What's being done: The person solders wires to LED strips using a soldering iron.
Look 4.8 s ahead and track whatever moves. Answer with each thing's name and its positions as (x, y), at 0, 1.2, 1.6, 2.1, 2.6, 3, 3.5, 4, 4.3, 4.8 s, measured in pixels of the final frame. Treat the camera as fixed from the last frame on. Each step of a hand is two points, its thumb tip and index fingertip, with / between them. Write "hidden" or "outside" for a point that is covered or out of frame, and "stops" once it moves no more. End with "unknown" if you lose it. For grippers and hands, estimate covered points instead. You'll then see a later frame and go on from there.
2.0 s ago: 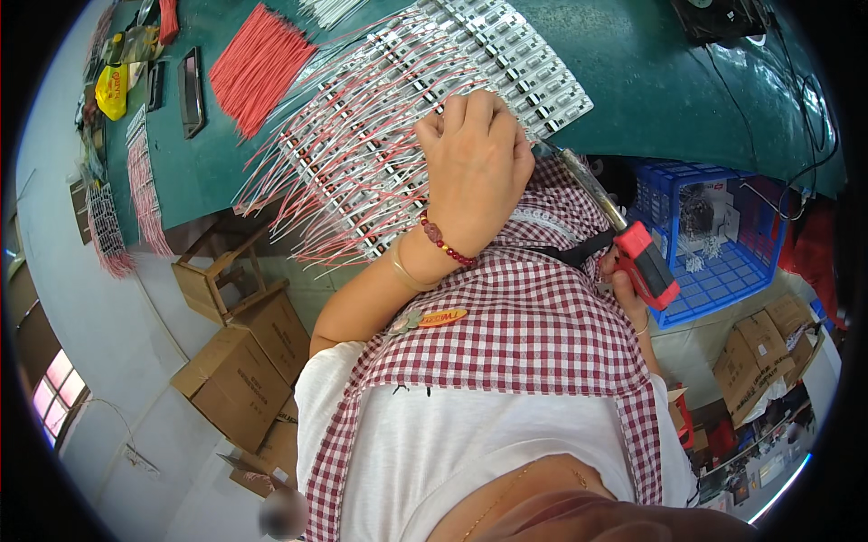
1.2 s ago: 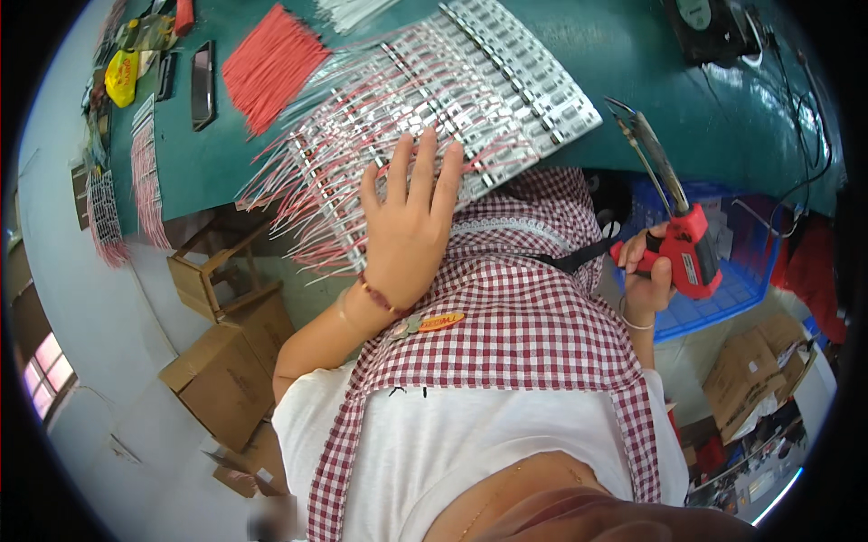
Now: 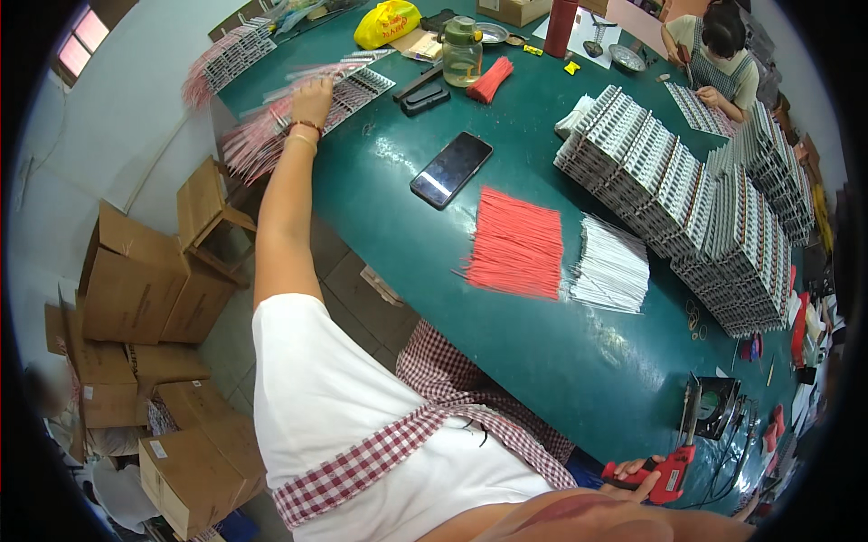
red soldering gun: (674, 467) (678, 484) (697, 474) (670, 453) (679, 435) (669, 458) (674, 444) (685, 446) (640, 435) (608, 422)
white LED strip panel: (648, 152) (663, 211) (571, 389) (595, 395) (598, 381) (605, 384) (606, 376) (615, 373) stops
small bunch of white wires: hidden hidden hidden hidden hidden (642, 254) (519, 424) (532, 328) (510, 327) (514, 334)
left hand: (333, 78)/(331, 78) (621, 218)/(644, 216) (539, 418)/(571, 403) (621, 328)/(624, 311) (627, 257)/(626, 254) (652, 262)/(659, 258) (538, 429)/(530, 436) (539, 343)/(556, 338) (527, 334)/(546, 328) (530, 341)/(552, 335)
right hand: (660, 475)/(659, 457) (665, 493)/(664, 471) (682, 484)/(683, 463) (653, 457)/(654, 442) (665, 443)/(667, 424) (652, 467)/(651, 451) (662, 450)/(660, 435) (669, 457)/(665, 441) (621, 447)/(617, 432) (576, 434)/(581, 429)

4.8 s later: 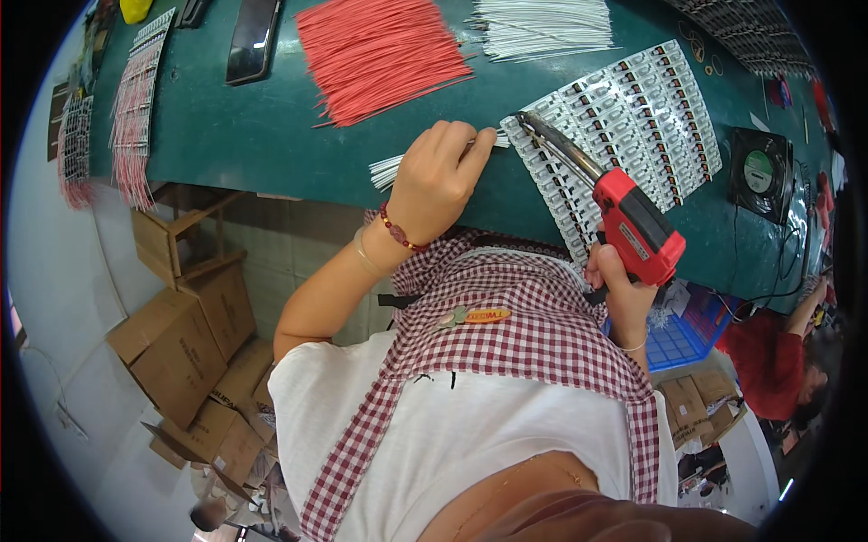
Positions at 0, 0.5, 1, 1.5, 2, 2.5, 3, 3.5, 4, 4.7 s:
red soldering gun: (631, 217) (625, 226) (631, 228) (643, 239) (625, 243) (636, 255) (629, 261) (645, 269) (628, 268) (628, 272)
small bunch of white wires: (437, 156) (432, 153) (433, 154) (438, 159) (442, 160) (448, 166) (448, 169) (447, 168) (456, 178) (453, 177)
left hand: (466, 152)/(489, 129) (463, 148)/(486, 127) (467, 147)/(486, 126) (470, 156)/(492, 135) (475, 160)/(496, 138) (478, 169)/(502, 143) (478, 173)/(505, 149) (481, 169)/(502, 148) (483, 180)/(512, 157) (485, 177)/(508, 155)
right hand: (593, 247)/(597, 236) (582, 259)/(593, 243) (587, 260)/(598, 241) (607, 263)/(610, 241) (595, 266)/(593, 263) (601, 280)/(607, 251) (586, 285)/(589, 273) (600, 291)/(610, 260) (590, 292)/(596, 270) (586, 294)/(591, 278)

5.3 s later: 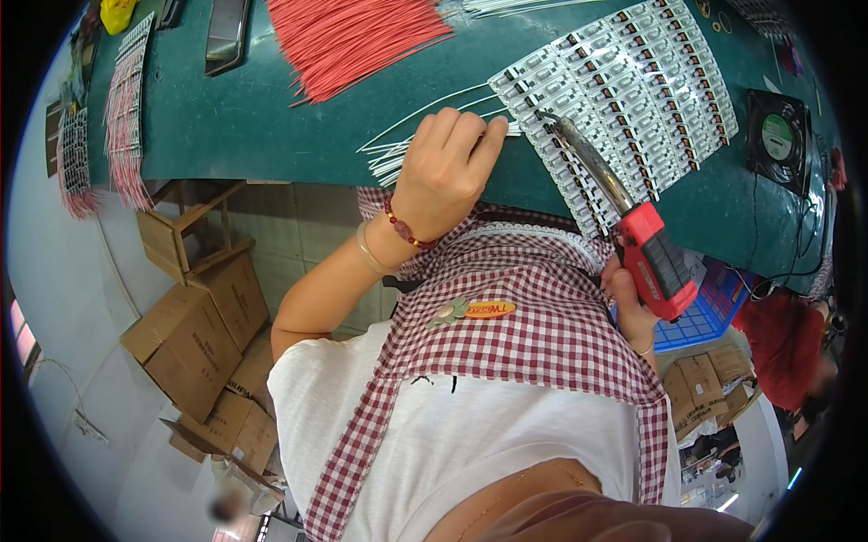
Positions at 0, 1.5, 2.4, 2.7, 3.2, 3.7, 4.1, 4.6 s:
red soldering gun: (652, 251) (645, 260) (650, 269) (642, 269) (650, 270) stops
small bunch of white wires: (442, 146) (460, 164) (469, 171) (470, 169) (473, 177) (479, 178) (477, 173) (480, 193)
left hand: (485, 148)/(498, 121) (493, 168)/(522, 143) (501, 178)/(531, 153) (502, 175)/(531, 149) (507, 180)/(537, 155) (509, 181)/(538, 156) (510, 177)/(533, 156) (507, 199)/(525, 176)
right hand: (605, 272)/(607, 260) (602, 280)/(606, 267) (605, 289)/(611, 274) (603, 285)/(608, 274) (605, 287)/(611, 273) (604, 289)/(610, 278) (605, 290)/(610, 275) (612, 291)/(614, 272)

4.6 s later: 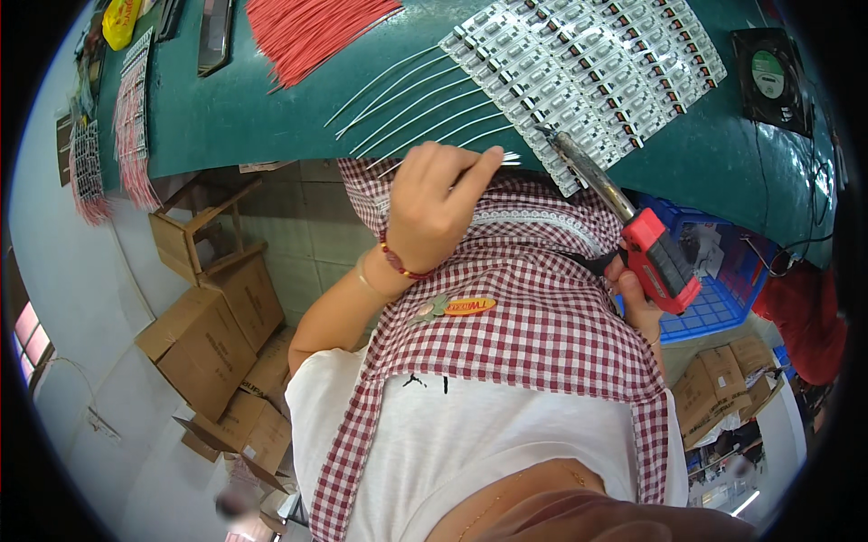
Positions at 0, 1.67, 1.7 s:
small bunch of white wires: (445, 171) (460, 163) (461, 163)
left hand: (476, 175)/(491, 148) (492, 156)/(512, 138) (492, 156)/(512, 138)

